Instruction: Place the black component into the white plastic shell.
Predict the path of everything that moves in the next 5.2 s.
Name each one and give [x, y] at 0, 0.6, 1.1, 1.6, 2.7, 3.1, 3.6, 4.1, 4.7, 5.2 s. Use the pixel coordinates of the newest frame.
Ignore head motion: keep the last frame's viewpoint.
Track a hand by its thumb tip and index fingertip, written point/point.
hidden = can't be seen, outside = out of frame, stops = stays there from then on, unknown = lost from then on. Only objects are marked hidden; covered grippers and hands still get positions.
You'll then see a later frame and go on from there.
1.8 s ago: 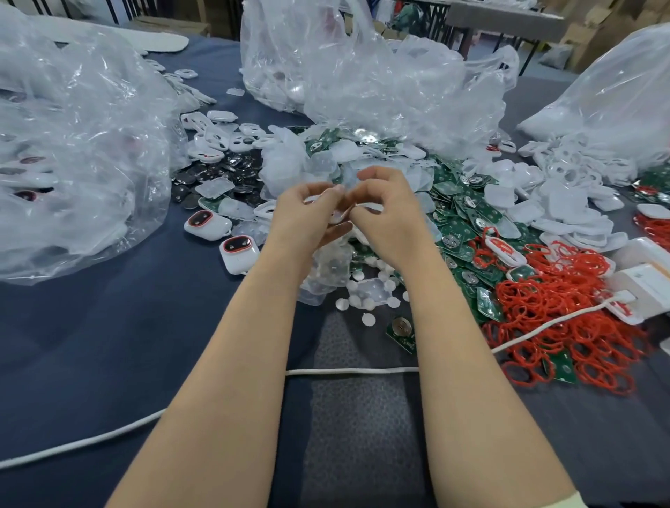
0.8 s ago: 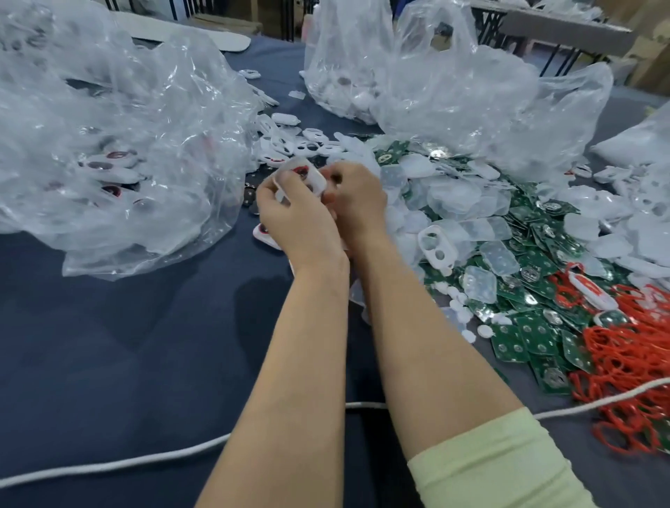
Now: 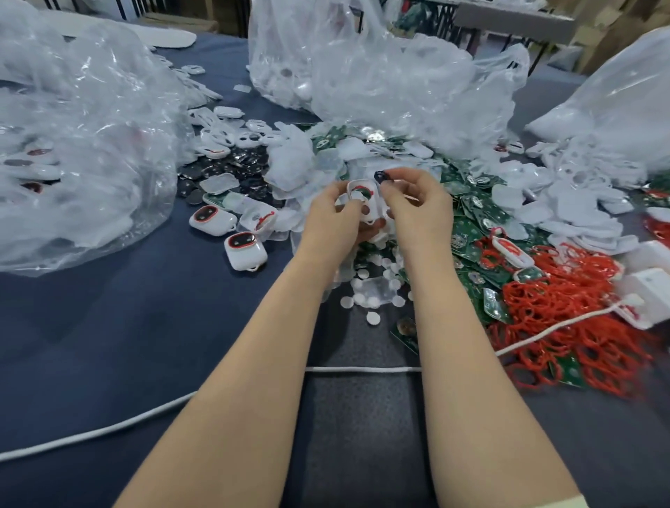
white plastic shell with red ring: [363, 200] [357, 195] [359, 188] [369, 190] [346, 188] [354, 190] [373, 186] [363, 187] [372, 185] [372, 185]
black oval component: [382, 177] [385, 178] [371, 183] [370, 182] [372, 182] [372, 182] [370, 182] [361, 187] [375, 173] [375, 174]
left hand: [358, 202]/[364, 186] [352, 195]/[349, 182] [353, 187]/[357, 176] [360, 192]/[367, 177] [342, 189]/[343, 189] [346, 192]/[351, 193] [367, 191]/[372, 182] [354, 183]/[357, 181] [361, 194]/[373, 162] [356, 177]/[362, 172]
right hand: [383, 184]/[383, 173] [391, 176]/[389, 172] [378, 182]/[367, 169] [379, 178]/[382, 176] [357, 205]/[343, 187] [383, 177]/[384, 175] [375, 182]/[391, 180] [365, 185]/[369, 186] [383, 180]/[365, 187] [384, 181]/[374, 182]

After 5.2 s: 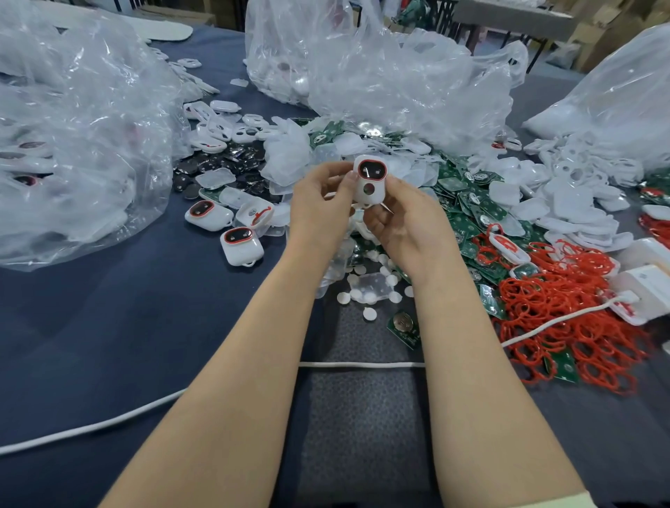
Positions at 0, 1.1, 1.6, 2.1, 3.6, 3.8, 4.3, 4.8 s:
white plastic shell with red ring: [370, 180] [368, 174] [347, 187] [341, 196] [352, 193] [351, 191] [349, 191] [352, 185]
black oval component: [372, 170] [367, 176] [351, 183] [337, 189] [351, 184] [349, 183] [348, 182] [353, 180]
left hand: [353, 173]/[360, 168] [337, 168]/[350, 185] [348, 177]/[365, 189] [337, 181]/[324, 177] [346, 182]/[341, 179] [345, 180]/[339, 178] [344, 178]/[336, 178] [347, 184]/[342, 180]
right hand: [381, 177]/[372, 177] [381, 169]/[375, 171] [349, 190]/[342, 186] [350, 271]/[365, 264] [365, 196]/[370, 190] [378, 195]/[371, 180] [369, 192]/[371, 187] [357, 191]/[356, 191]

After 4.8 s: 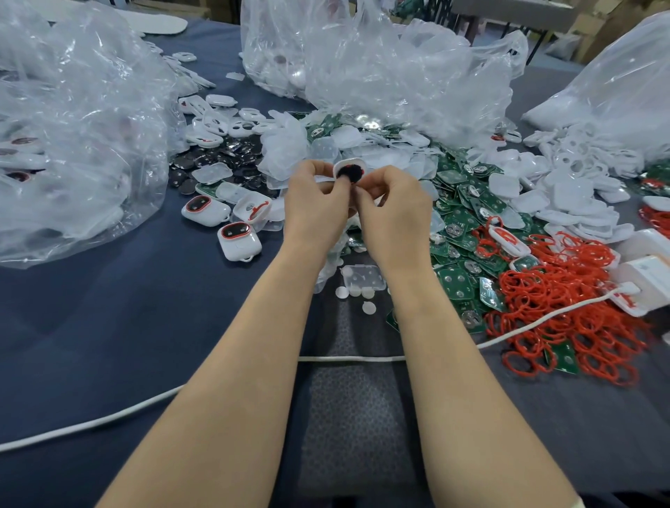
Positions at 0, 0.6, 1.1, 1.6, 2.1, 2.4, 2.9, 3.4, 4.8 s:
translucent plastic cover: hidden hidden hidden [423, 212] [425, 213] [429, 181] [412, 178] [406, 173] [399, 196]
left hand: [344, 177]/[339, 173] [350, 174]/[344, 170] [363, 187]/[350, 175] [348, 189]/[339, 166] [349, 192]/[344, 173] [358, 196]/[347, 175] [336, 180]/[351, 174] [355, 195]/[353, 172] [352, 188]/[344, 158]
right hand: [355, 184]/[354, 184] [358, 187]/[369, 185] [363, 188]/[373, 187] [419, 212]/[431, 208] [425, 212]/[433, 204] [411, 188]/[414, 176] [405, 177]/[407, 172] [403, 180]/[408, 164] [407, 184]/[398, 182]

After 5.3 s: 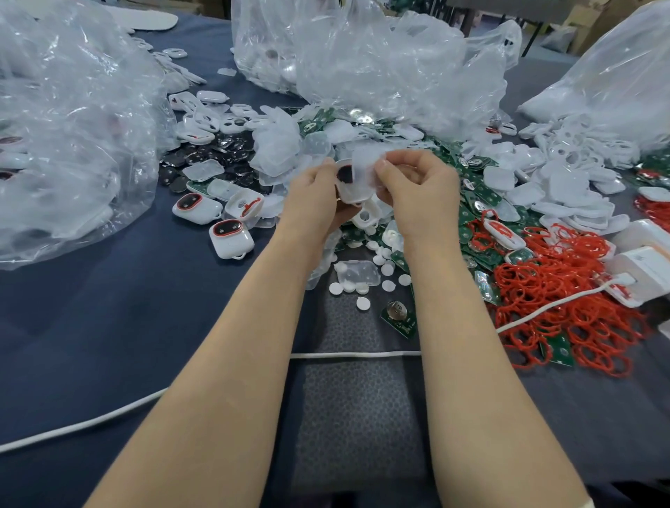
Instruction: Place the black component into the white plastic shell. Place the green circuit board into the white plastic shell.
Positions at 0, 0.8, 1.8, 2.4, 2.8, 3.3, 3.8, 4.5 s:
white plastic shell with red ring: [352, 181] [356, 185] [354, 183] [347, 184] [334, 181] [336, 190] [339, 191] [344, 191]
black oval component: [347, 174] [354, 176] [353, 178] [345, 178] [332, 174] hidden hidden hidden
translucent plastic cover: [367, 166] [358, 183] [354, 180] [347, 182] [334, 180] [336, 189] [339, 189] [344, 190]
left hand: [331, 167]/[352, 170] [337, 182]/[354, 176] [356, 192]/[352, 176] [347, 179]/[346, 175] [330, 172]/[330, 165] [342, 181]/[335, 173] [346, 177]/[341, 171] [345, 182]/[342, 175]
right hand: [378, 164]/[382, 157] [379, 167]/[374, 161] [368, 172]/[371, 173] [363, 168]/[361, 172] [394, 220]/[400, 218] [424, 239]/[427, 229] [413, 190]/[428, 176] [417, 201]/[411, 194]

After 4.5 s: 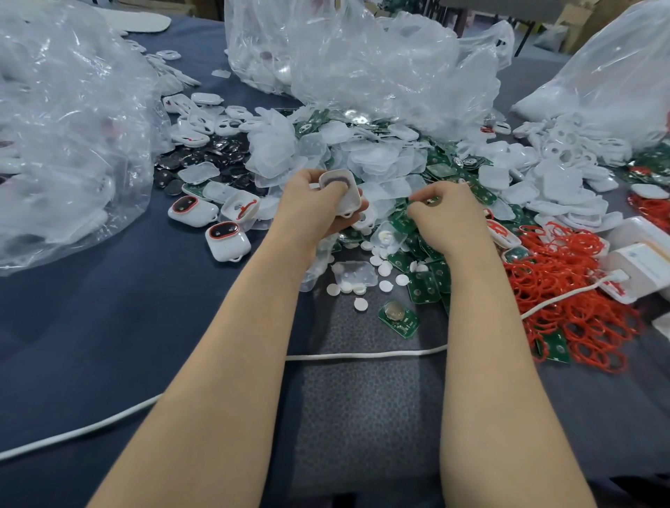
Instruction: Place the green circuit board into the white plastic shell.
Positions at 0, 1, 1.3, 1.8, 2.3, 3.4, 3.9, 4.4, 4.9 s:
white plastic shell with red ring: [340, 192] [326, 184] [340, 190] [346, 194] [356, 202] stops
translucent plastic cover: [340, 191] [326, 183] [340, 189] [346, 192] hidden hidden hidden hidden hidden
green circuit board: [430, 202] [376, 184] [377, 183] [373, 177] [359, 195] stops
left hand: [341, 183]/[338, 176] [327, 177]/[323, 169] [331, 182]/[339, 175] [331, 187]/[342, 179] [342, 187]/[358, 185] [344, 191]/[359, 186] [343, 188]/[357, 186] [346, 189]/[359, 184] [350, 183]/[359, 184]
right hand: [413, 201]/[407, 194] [388, 176]/[377, 182] [389, 180]/[390, 174] [392, 169]/[389, 163] [371, 174]/[359, 174] [363, 179]/[365, 181] [365, 173]/[365, 178] stops

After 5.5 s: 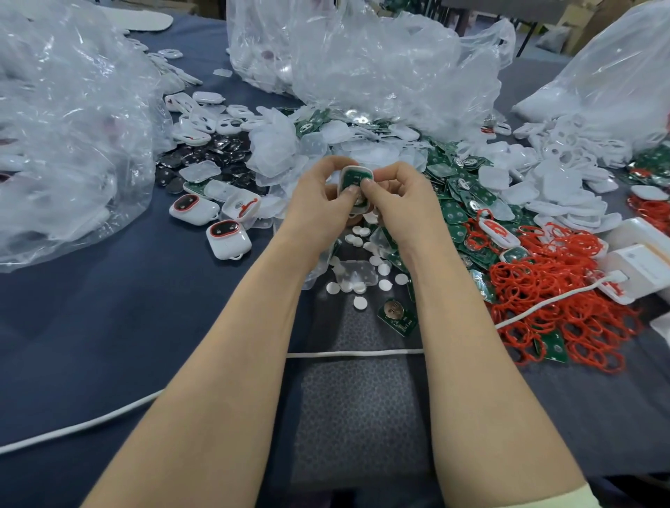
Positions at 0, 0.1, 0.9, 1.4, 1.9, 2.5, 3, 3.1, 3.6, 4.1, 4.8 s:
right hand: [361, 182]/[364, 182] [362, 181]/[366, 182] [364, 180]/[363, 170] [362, 176]/[360, 169] [361, 177]/[365, 177] [360, 173]/[359, 172] [359, 177]/[359, 174] [359, 177]/[359, 174] [380, 167]/[372, 155] [374, 173]/[361, 164] [369, 172]/[359, 163]

